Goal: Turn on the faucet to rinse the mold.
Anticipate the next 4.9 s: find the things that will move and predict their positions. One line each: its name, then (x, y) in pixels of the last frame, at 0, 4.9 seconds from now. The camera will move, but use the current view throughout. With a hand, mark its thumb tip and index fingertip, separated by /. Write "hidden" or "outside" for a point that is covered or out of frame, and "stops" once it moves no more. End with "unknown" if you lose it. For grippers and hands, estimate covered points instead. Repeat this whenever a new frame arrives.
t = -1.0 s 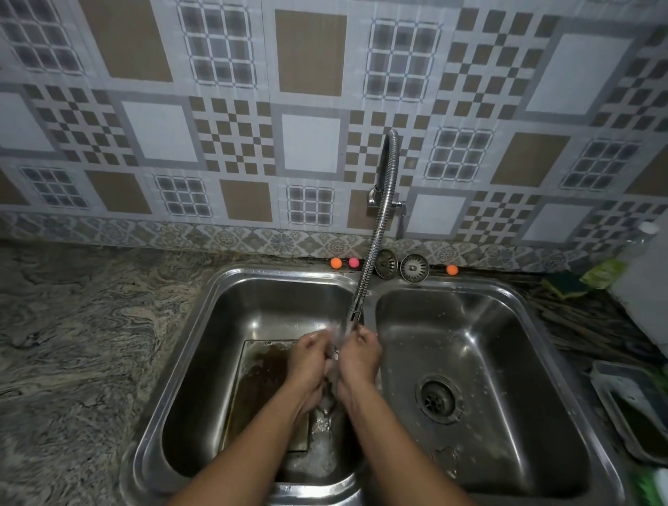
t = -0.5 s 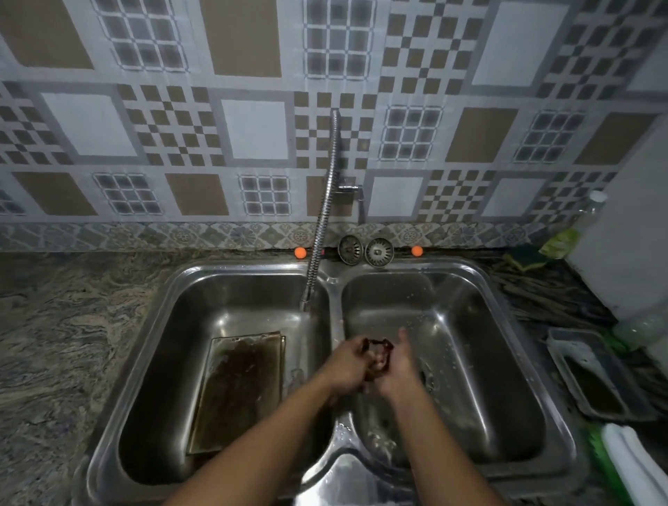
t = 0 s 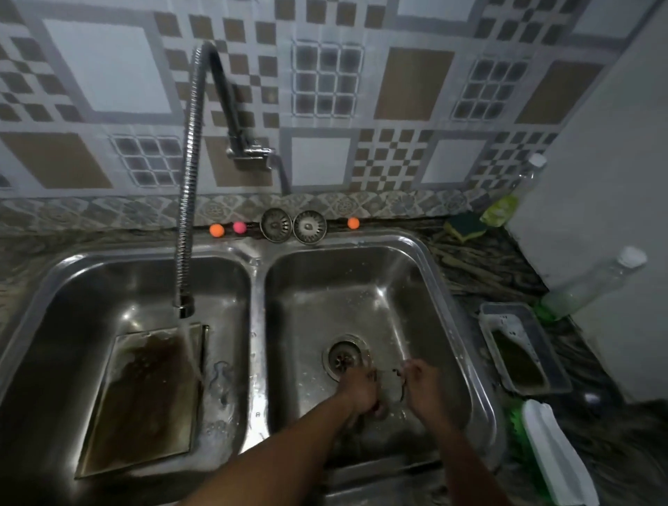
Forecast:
metal cookie cutter mold: (390, 386) (384, 407)
metal cookie cutter mold: (220, 382) (195, 352)
left hand: (372, 382)/(380, 384) (191, 315)/(186, 302)

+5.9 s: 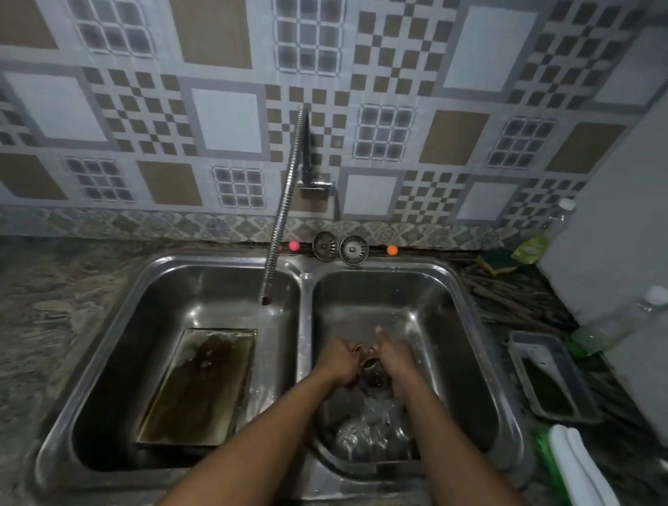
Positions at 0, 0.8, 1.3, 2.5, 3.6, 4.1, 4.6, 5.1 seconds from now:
metal cookie cutter mold: (365, 355) (366, 389) (363, 408) stops
small fluted metal mold: hidden hidden hidden hidden (253, 353) (262, 341) (254, 344) (258, 339)
left hand: (364, 350)/(365, 363) (356, 384)/(358, 391) (357, 362)/(354, 359) (255, 384)/(262, 383) (254, 341)/(265, 343) (264, 341)/(273, 335) (258, 333)/(264, 332) (259, 330)/(267, 334)
right hand: (375, 326)/(370, 348) (382, 391)/(385, 398) (368, 370)/(367, 380) (266, 380)/(260, 389) (251, 335)/(261, 334) (256, 342)/(252, 332) (252, 331)/(243, 326) (256, 347)/(261, 331)

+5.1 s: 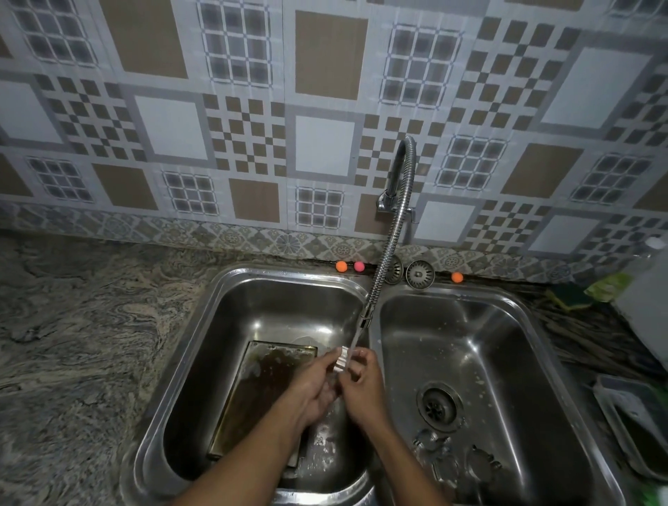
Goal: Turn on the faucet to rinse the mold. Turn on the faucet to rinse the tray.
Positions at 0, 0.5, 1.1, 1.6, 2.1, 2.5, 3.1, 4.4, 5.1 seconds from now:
small fluted metal mold: (343, 360) (331, 358) (359, 362) (487, 364) (483, 398) (483, 420) hidden (478, 440) (478, 440)
tarnished rectangular metal tray: (263, 399) (263, 399) (263, 399) (263, 399) (263, 399) (263, 399) (263, 399) (277, 390) (342, 363)
left hand: (346, 352)/(350, 356) (339, 351)/(336, 348) (361, 335)/(369, 342) (490, 352)/(502, 354) (485, 395)/(496, 393) (498, 413)/(487, 423) (453, 379)/(458, 390) (251, 403)/(239, 392) (336, 376)/(340, 381)
right hand: (342, 368)/(346, 352) (336, 344)/(323, 350) (357, 342)/(343, 342) (492, 345)/(480, 349) (488, 378)/(488, 395) (493, 418)/(498, 419) (454, 379)/(455, 393) (303, 386)/(304, 387) (344, 360)/(360, 351)

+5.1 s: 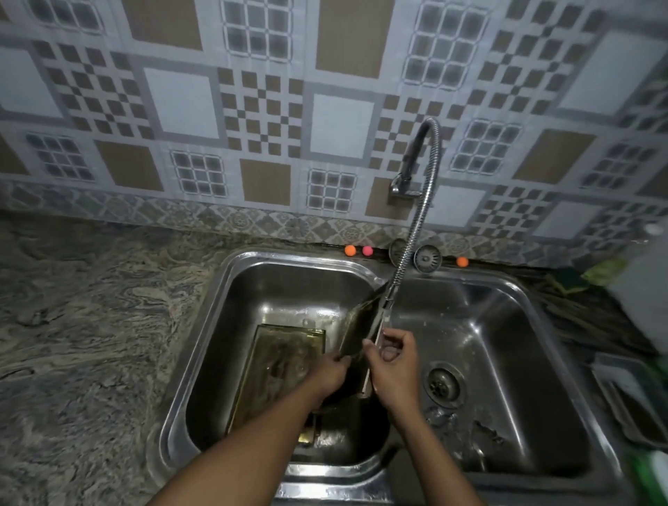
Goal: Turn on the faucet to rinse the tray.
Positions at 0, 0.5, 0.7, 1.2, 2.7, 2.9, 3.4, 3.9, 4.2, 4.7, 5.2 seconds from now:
tarnished rectangular metal tray: (358, 344) (365, 338) (363, 338) (333, 359) (326, 341) (336, 340) (326, 374) (327, 400) (331, 395) (337, 364) (322, 343)
left hand: (352, 356)/(355, 362) (365, 332)/(372, 348) (364, 330)/(368, 346) (371, 361)/(368, 329) (340, 334)/(338, 314) (331, 341)/(329, 304) (323, 341)/(329, 317) (318, 357)/(336, 348) (336, 349)/(352, 347) (336, 339)/(343, 318) (315, 338)/(312, 311)
right hand: (366, 340)/(382, 332) (362, 346)/(376, 328) (360, 345)/(373, 329) (379, 358)/(378, 343) (341, 342)/(335, 320) (338, 342)/(338, 324) (329, 326)/(329, 307) (338, 353)/(337, 338) (345, 327)/(338, 321) (346, 337)/(348, 331) (336, 345)/(343, 333)

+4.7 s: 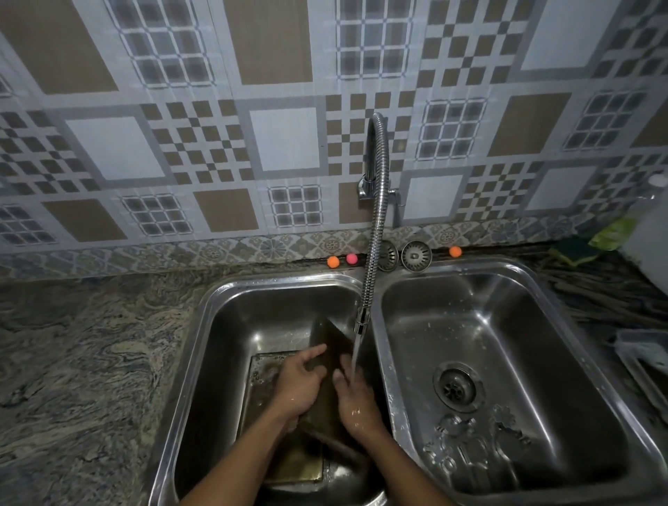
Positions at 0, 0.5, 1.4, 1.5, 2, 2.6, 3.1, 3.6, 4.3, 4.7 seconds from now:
tarnished rectangular metal tray: (332, 391) (312, 371) (338, 355) (334, 358) (318, 369) (364, 341) (433, 370) (497, 337) (456, 341) (459, 372)
left hand: (322, 368)/(327, 343) (300, 370)/(292, 341) (325, 368)/(323, 325) (315, 372)/(319, 329) (293, 393)/(278, 360) (346, 378)/(337, 341) (426, 369)/(419, 356) (475, 355)/(481, 352) (443, 371)/(436, 341) (450, 386)/(436, 384)
right hand: (334, 363)/(339, 352) (323, 375)/(333, 356) (339, 372)/(329, 363) (336, 374)/(333, 360) (352, 365)/(350, 353) (403, 366)/(409, 333) (465, 399)/(449, 399) (532, 310)/(516, 312) (502, 370)/(494, 354) (510, 400)/(504, 386)

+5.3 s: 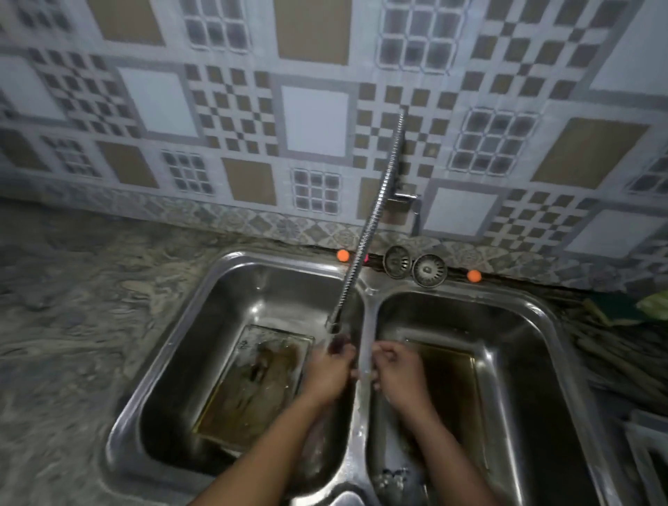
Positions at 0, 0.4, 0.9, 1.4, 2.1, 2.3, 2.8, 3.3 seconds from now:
tarnished rectangular metal tray: (256, 386) (256, 386) (261, 383) (289, 364) (336, 365) (321, 370) (299, 379) (303, 378)
left hand: (352, 353)/(356, 347) (253, 394)/(248, 396) (211, 390)/(215, 375) (265, 379)/(267, 367) (333, 374)/(324, 342) (326, 380)/(318, 341) (295, 382)/(284, 348) (291, 376)/(277, 342)
right hand: (375, 349)/(370, 353) (288, 387)/(281, 387) (282, 394)/(283, 398) (291, 361)/(292, 361) (355, 382)/(368, 354) (356, 381)/(361, 350) (319, 389)/(321, 361) (288, 348)/(283, 340)

